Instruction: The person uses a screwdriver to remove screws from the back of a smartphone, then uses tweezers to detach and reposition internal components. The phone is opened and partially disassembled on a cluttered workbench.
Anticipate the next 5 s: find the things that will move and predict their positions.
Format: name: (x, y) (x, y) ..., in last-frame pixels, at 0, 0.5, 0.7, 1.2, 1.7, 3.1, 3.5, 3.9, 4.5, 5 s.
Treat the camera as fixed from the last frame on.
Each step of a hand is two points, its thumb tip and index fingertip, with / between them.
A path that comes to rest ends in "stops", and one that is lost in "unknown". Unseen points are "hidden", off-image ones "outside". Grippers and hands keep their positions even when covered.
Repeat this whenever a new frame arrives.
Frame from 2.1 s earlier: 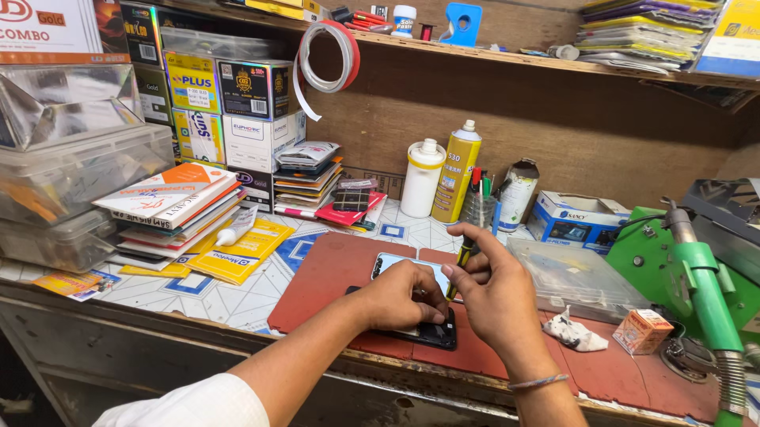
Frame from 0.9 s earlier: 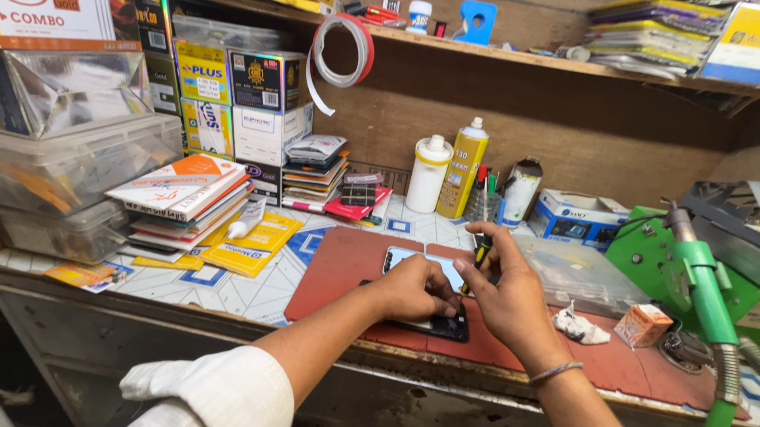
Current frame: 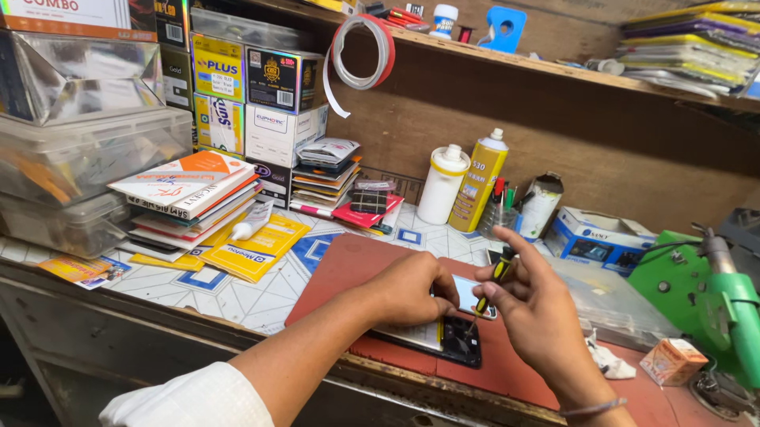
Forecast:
left hand: (443, 311)/(451, 308) (450, 330)/(448, 320) (449, 338)/(446, 327) (443, 332)/(450, 328) (452, 331)/(447, 323) (456, 329)/(454, 320) (458, 328)/(456, 321) (458, 330)/(456, 323) (440, 333)/(460, 334) (440, 334)/(459, 332)
right hand: (481, 284)/(490, 234) (465, 285)/(478, 245) (470, 285)/(476, 233) (484, 280)/(500, 231) (491, 276)/(517, 230) (485, 272)/(521, 231) (491, 270)/(520, 228) (488, 272)/(516, 229) (475, 282)/(493, 241) (472, 284)/(489, 242)

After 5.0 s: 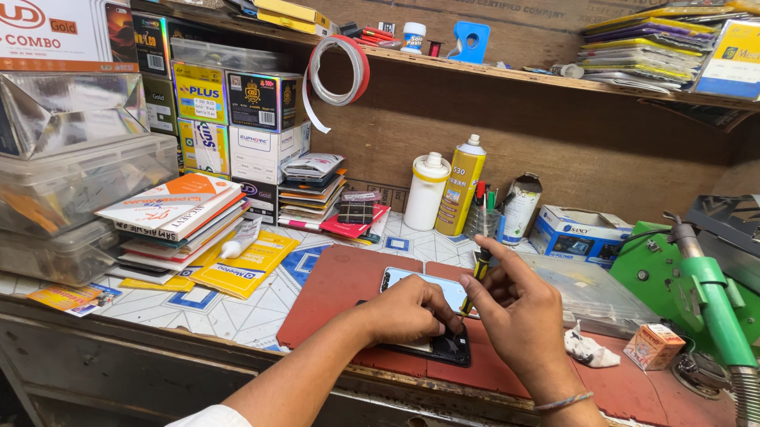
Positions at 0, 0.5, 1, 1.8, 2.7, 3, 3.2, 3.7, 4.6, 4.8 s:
yellow and black screwdriver: (476, 275) (480, 286) (481, 284) (478, 284) (481, 288) (510, 269) (520, 275) (508, 282) stops
left hand: (438, 333)/(456, 331) (442, 336)/(457, 332) (445, 335)/(456, 329) (447, 339)/(456, 332) (428, 310)/(438, 308) (410, 303)/(413, 300) (412, 303)/(410, 302) (399, 295)/(391, 282) (376, 280)/(378, 251) (383, 281)/(386, 246)
right hand: (464, 282)/(478, 240) (467, 287)/(477, 252) (470, 272)/(469, 233) (465, 281)/(462, 238) (466, 290)/(482, 254) (500, 269)/(524, 225) (511, 271)/(535, 235) (499, 279)/(512, 246) (500, 281)/(512, 275) (500, 280)/(509, 278)

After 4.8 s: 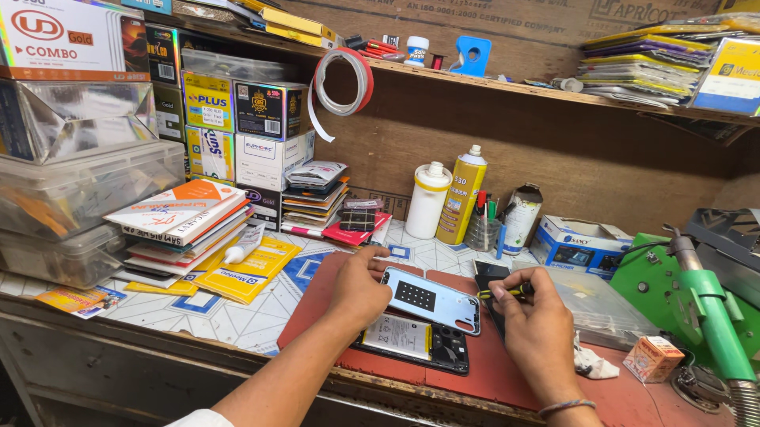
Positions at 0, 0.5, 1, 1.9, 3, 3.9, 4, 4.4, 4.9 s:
yellow and black screwdriver: (501, 292) (503, 302) (486, 319) (501, 306) (500, 283) (501, 283) (500, 284) (502, 283) (486, 290)
left hand: (384, 289)/(388, 253) (385, 292)/(396, 263) (387, 291)/(396, 270) (387, 291)/(395, 272) (382, 290)/(393, 262) stops
right hand: (499, 289)/(508, 287) (491, 299)/(495, 300) (471, 313)/(482, 314) (489, 304)/(499, 300) (492, 284)/(509, 284) (493, 285)/(509, 287) (493, 288)/(508, 287) (493, 290)/(502, 283) (479, 298)/(496, 256)

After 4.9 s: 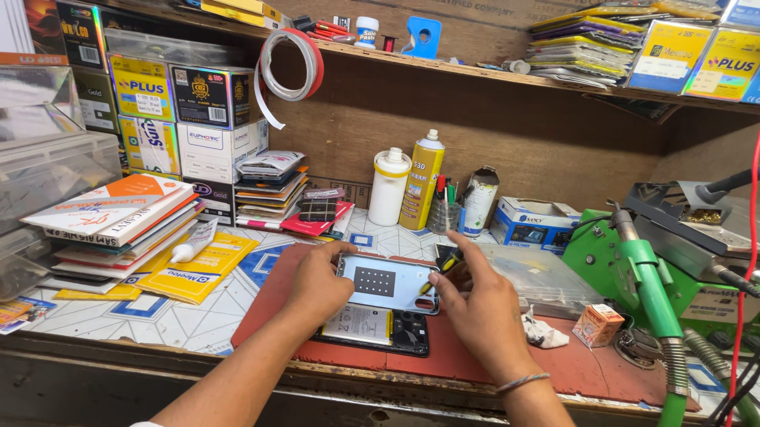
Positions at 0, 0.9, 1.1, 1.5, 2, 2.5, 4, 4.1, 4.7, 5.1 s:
yellow and black screwdriver: (441, 272) (450, 269) (447, 273) (419, 273) (432, 270) (439, 261) (448, 264) (441, 270) (480, 263) (465, 264)
left hand: (340, 283)/(353, 251) (348, 278)/(355, 253) (346, 280)/(355, 254) (346, 283)/(359, 255) (351, 285)/(369, 257) (350, 286)/(372, 253) (350, 289)/(372, 255) (350, 289)/(372, 255) (348, 288)/(370, 254) (343, 281)/(364, 248)
right hand: (434, 279)/(449, 237) (462, 261)/(466, 238) (459, 264)/(463, 241) (437, 267)/(442, 244) (426, 275)/(441, 235) (435, 265)/(458, 225) (446, 266)/(469, 244) (439, 272)/(458, 245) (474, 261)/(501, 223) (458, 265)/(475, 229)

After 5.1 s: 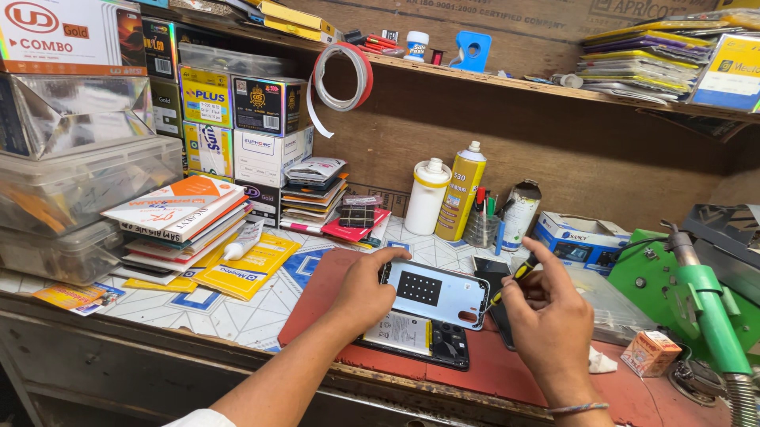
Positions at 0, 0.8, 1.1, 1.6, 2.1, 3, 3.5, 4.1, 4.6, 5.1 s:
yellow and black screwdriver: (513, 280) (504, 281) (501, 279) (495, 278) (481, 283) (481, 277) (499, 295) (480, 317) stops
light blue phone back cover: (435, 293) (435, 292) (428, 284) (422, 273) (422, 270) (419, 260) (424, 288) (428, 301) (421, 299) (421, 299)
clear plastic tool box with lid: (609, 305) (609, 305) (609, 305) (609, 305) (609, 305) (609, 305) (609, 305) (575, 290) (567, 288) (563, 279)
left hand: (386, 288)/(408, 257) (385, 288)/(406, 257) (380, 281)/(394, 242) (380, 258)/(379, 229) (413, 269)/(411, 261) (409, 258)/(411, 262) (390, 278)/(382, 242) (378, 287)/(383, 270) stops
right hand: (506, 280)/(525, 244) (501, 282)/(513, 244) (498, 281)/(513, 243) (492, 280)/(509, 241) (480, 288)/(490, 248) (481, 283)/(498, 246) (486, 295)/(510, 297) (549, 297)/(556, 316) (601, 279)/(590, 283) (577, 281)/(579, 264)

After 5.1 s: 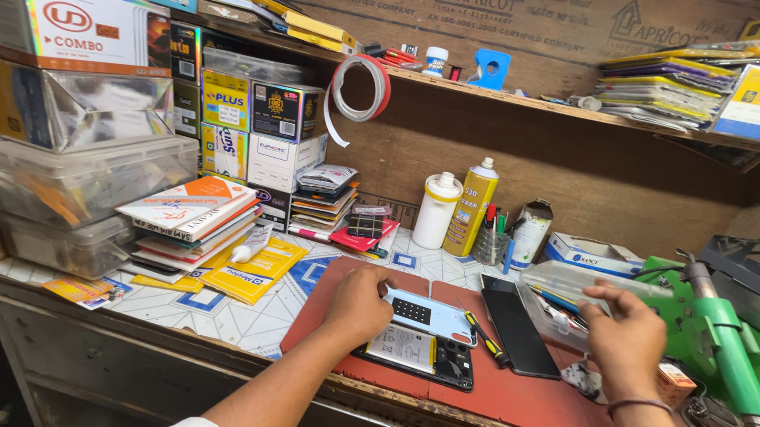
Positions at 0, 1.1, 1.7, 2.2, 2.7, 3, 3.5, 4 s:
right hand: (589, 308)/(591, 291) (580, 326)/(569, 315) (578, 313)/(567, 308) (570, 314)/(577, 310) (577, 324)/(586, 298) (585, 326)/(574, 323) (591, 320)/(593, 317) (572, 288)/(575, 281)

